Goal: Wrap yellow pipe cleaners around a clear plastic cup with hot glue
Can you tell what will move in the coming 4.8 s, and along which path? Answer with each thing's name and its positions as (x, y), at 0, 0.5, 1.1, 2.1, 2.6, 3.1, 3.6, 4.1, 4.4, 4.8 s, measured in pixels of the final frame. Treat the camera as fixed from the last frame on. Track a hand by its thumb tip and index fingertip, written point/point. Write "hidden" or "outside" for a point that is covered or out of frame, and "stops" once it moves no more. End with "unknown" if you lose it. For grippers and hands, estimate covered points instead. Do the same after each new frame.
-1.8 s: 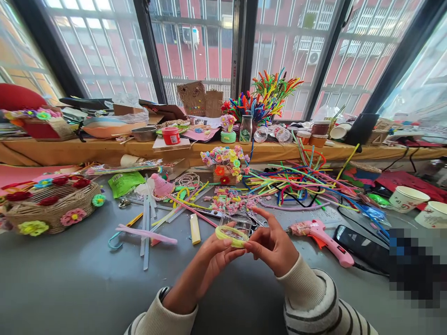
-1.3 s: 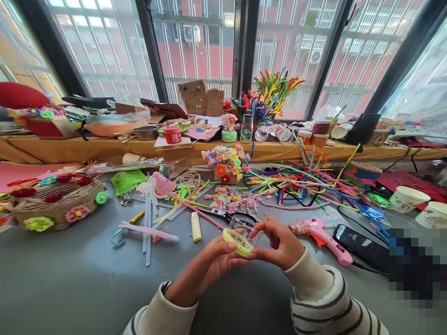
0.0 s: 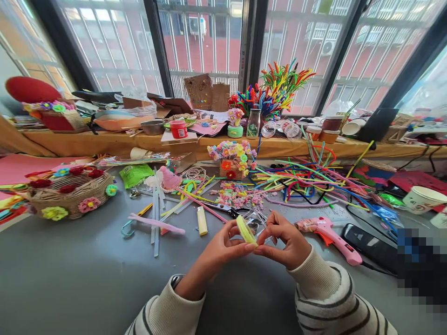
left hand: (254, 246)/(250, 226) (256, 252)/(248, 225) (257, 253)/(246, 225) (246, 236)/(249, 228) (248, 238)/(251, 227) (246, 235)/(249, 227) (248, 236)/(248, 228) (249, 237)/(249, 228) (249, 237)/(249, 228) (252, 240)/(250, 227)
right hand: (254, 252)/(255, 247) (251, 255)/(255, 250) (255, 261)/(257, 251) (256, 259)/(259, 254) (256, 258)/(259, 254) (255, 260)/(256, 249) (255, 249)/(255, 248) stops

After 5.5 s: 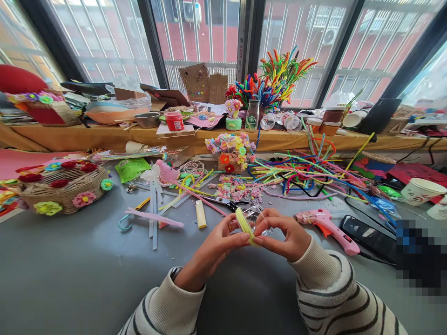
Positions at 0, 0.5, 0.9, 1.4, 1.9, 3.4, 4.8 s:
left hand: (252, 234)/(250, 220) (252, 234)/(249, 220) (252, 235)/(248, 222) (252, 236)/(249, 220) (251, 236)/(250, 219) (252, 236)/(250, 217) (242, 221)/(243, 218)
right hand: (255, 241)/(255, 240) (255, 240)/(255, 241) (254, 240)/(254, 241) (255, 240)/(255, 240) (255, 241)/(255, 242) (255, 241)/(255, 241) (254, 240)/(251, 231)

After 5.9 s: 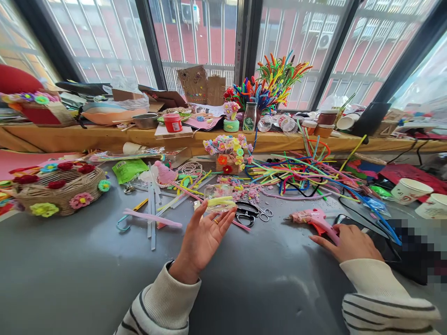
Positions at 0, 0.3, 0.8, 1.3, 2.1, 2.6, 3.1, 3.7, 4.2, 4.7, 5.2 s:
pink hot glue gun: (318, 221) (318, 220) (300, 201) (273, 198) (270, 198) (270, 198) (271, 198) (273, 198) stops
left hand: (210, 202)/(223, 202) (209, 203)/(221, 204) (213, 205)/(224, 204) stops
right hand: (315, 232)/(333, 231) (313, 228)/(326, 227) (297, 212)/(305, 207) (267, 208)/(276, 207) (264, 208)/(273, 212) (266, 210)/(274, 213) (268, 209)/(277, 215) (269, 210)/(277, 214) stops

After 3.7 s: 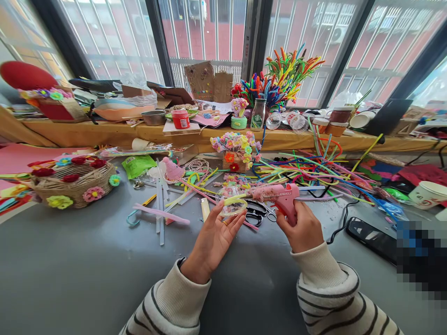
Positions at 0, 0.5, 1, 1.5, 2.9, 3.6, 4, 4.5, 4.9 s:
clear plastic cup wrapped with yellow pipe cleaner: (233, 199) (233, 198) (233, 198) (233, 198) (231, 198) (237, 202) (250, 218) (252, 224) (253, 227)
pink hot glue gun: (284, 197) (284, 197) (285, 197) (286, 196) (296, 195) (317, 220) (322, 224) stops
left hand: (225, 203)/(230, 200) (224, 204)/(229, 201) (224, 203)/(230, 201) (224, 202)/(230, 200) (224, 204)/(227, 201) (227, 204)/(231, 204) (241, 212)/(243, 213) stops
right hand: (279, 209)/(287, 214) (280, 209)/(288, 213) (281, 210)/(288, 213) (282, 210)/(288, 212) (290, 205)/(299, 208) (312, 214)/(315, 213) (265, 210)/(258, 214) (261, 233)/(254, 233) (258, 239)/(254, 239)

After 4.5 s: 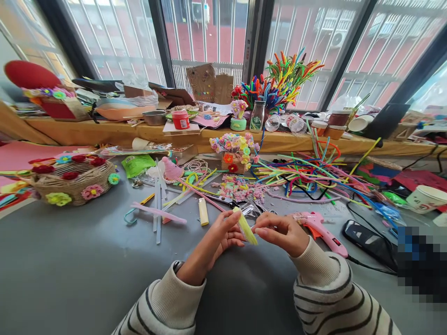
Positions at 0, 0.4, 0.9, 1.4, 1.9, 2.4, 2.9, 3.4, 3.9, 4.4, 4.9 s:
left hand: (240, 212)/(240, 216) (240, 213)/(239, 216) (241, 213)/(239, 216) (241, 213)/(238, 217) (239, 212)/(239, 217) (237, 208)/(235, 214) (243, 213)/(235, 212) (249, 223)/(235, 210) stops
right hand: (256, 233)/(250, 233) (253, 239)/(250, 239) (253, 239)/(251, 239) (252, 243)/(250, 240) (252, 240)/(251, 238) (251, 236)/(252, 235) (252, 230)/(254, 232) stops

